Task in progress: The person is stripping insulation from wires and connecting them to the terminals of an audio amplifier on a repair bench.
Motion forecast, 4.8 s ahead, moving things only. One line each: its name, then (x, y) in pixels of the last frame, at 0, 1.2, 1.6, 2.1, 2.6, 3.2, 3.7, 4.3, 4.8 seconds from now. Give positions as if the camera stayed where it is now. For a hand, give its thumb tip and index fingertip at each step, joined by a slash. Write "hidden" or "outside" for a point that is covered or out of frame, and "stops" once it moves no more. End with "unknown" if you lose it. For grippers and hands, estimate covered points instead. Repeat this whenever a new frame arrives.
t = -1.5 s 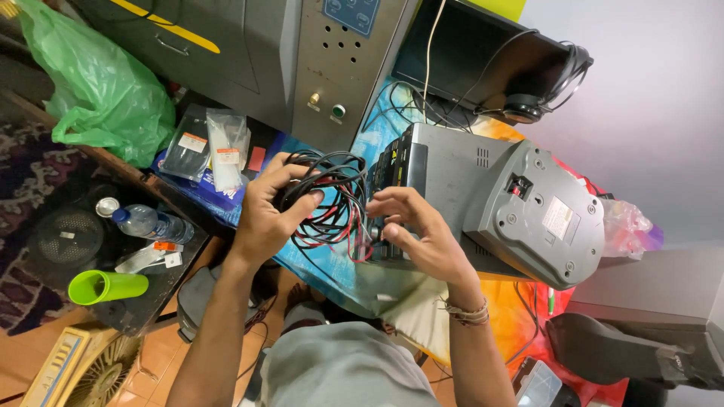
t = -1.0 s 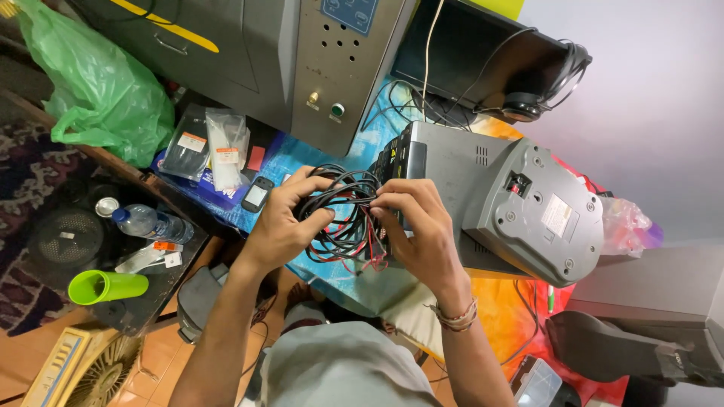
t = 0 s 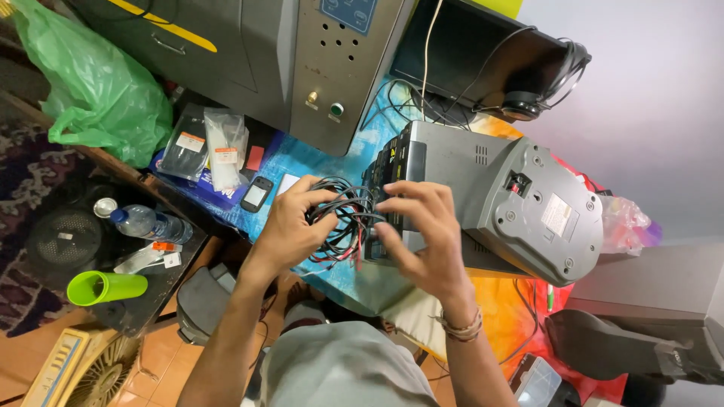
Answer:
tangled bundle of black, red and white cables: (337, 219) (315, 212) (337, 210) (328, 198) (305, 192) (281, 178) (295, 190) (334, 207) (351, 210)
left hand: (329, 219)/(348, 207) (304, 203)/(318, 200) (334, 207)/(348, 195) (314, 189)/(326, 178) (290, 196)/(305, 184) (265, 184)/(278, 173) (287, 184)/(291, 173) (309, 199)/(331, 178) (321, 229)/(338, 179)
right hand: (381, 222)/(378, 207) (385, 205)/(378, 185) (361, 216)/(388, 177) (441, 237)/(430, 244) (458, 216)/(408, 206) (472, 219)/(454, 221) (415, 224)/(401, 231) (373, 230)/(355, 208) (346, 265)/(362, 185)

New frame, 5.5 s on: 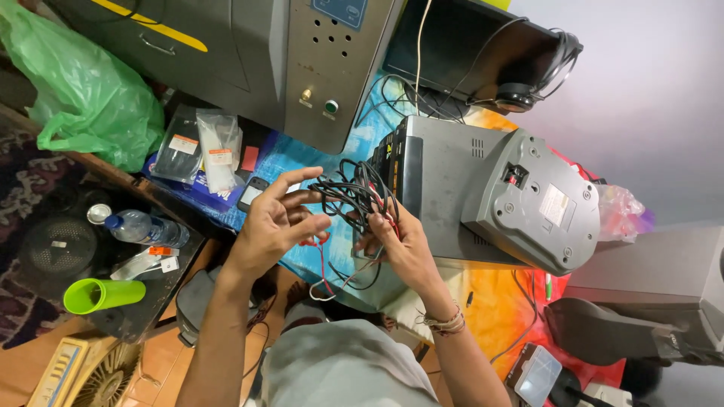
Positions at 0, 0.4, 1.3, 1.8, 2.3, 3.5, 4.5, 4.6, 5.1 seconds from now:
tangled bundle of black, red and white cables: (358, 199) (363, 199) (343, 195) (312, 178) (338, 178) (273, 175) (251, 165) (250, 163) (275, 167)
left hand: (325, 222)/(320, 171) (307, 191)/(311, 164) (337, 219)/(333, 168) (304, 169)/(300, 169) (320, 177)/(315, 171) (255, 162)/(252, 153) (228, 149)/(221, 143) (228, 146)/(221, 141) (252, 160)/(252, 151)
right hand: (373, 214)/(363, 221) (388, 209)/(371, 226) (382, 210)/(356, 233) (364, 231)/(363, 212) (359, 223)/(368, 216) (406, 256)/(404, 258) (538, 326)/(519, 326) (535, 311)/(519, 309) (459, 223)/(439, 239)

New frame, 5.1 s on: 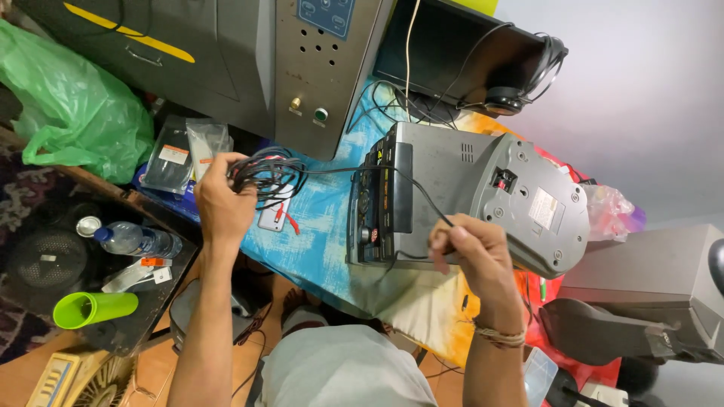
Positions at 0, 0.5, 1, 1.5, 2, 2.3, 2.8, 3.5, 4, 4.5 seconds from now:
tangled bundle of black, red and white cables: (268, 179) (311, 199) (334, 226) (308, 208) (277, 196) (278, 190) (256, 181) (283, 192) (292, 197) (264, 177)
left hand: (246, 171)/(246, 163) (292, 203)/(292, 173) (334, 216)/(331, 212) (285, 179)/(288, 186) (261, 176)/(259, 185) (254, 173)/(253, 182) (240, 161)/(242, 175) (262, 168)/(262, 178) (276, 166)/(274, 179) (229, 154)/(232, 168)
right hand: (453, 232)/(434, 247) (356, 219)/(389, 176) (360, 202)/(353, 190) (383, 210)/(386, 245) (479, 270)/(472, 284) (414, 219)/(418, 183) (522, 302)/(522, 309) (364, 229)/(374, 242) (332, 218)/(321, 211) (354, 198)/(346, 204)

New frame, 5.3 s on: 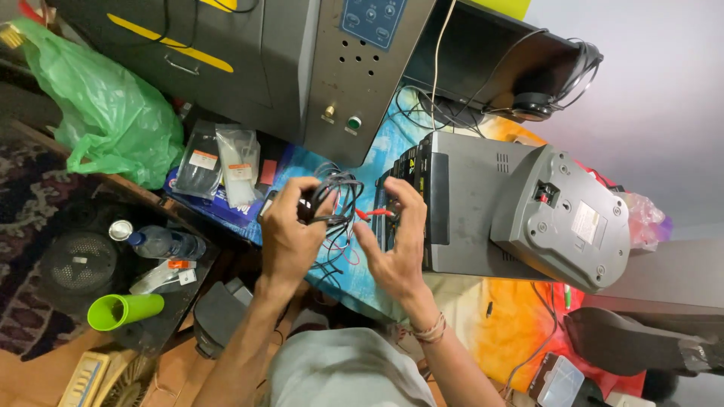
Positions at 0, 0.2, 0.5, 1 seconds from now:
tangled bundle of black, red and white cables: (333, 203) (350, 210) (353, 203) (336, 230)
left hand: (333, 194)/(322, 189) (363, 227)/(353, 186) (362, 249)/(372, 180) (351, 244)/(338, 170)
right hand: (355, 226)/(382, 183) (347, 247)/(358, 200) (360, 223)/(359, 208) (332, 246)/(334, 222)

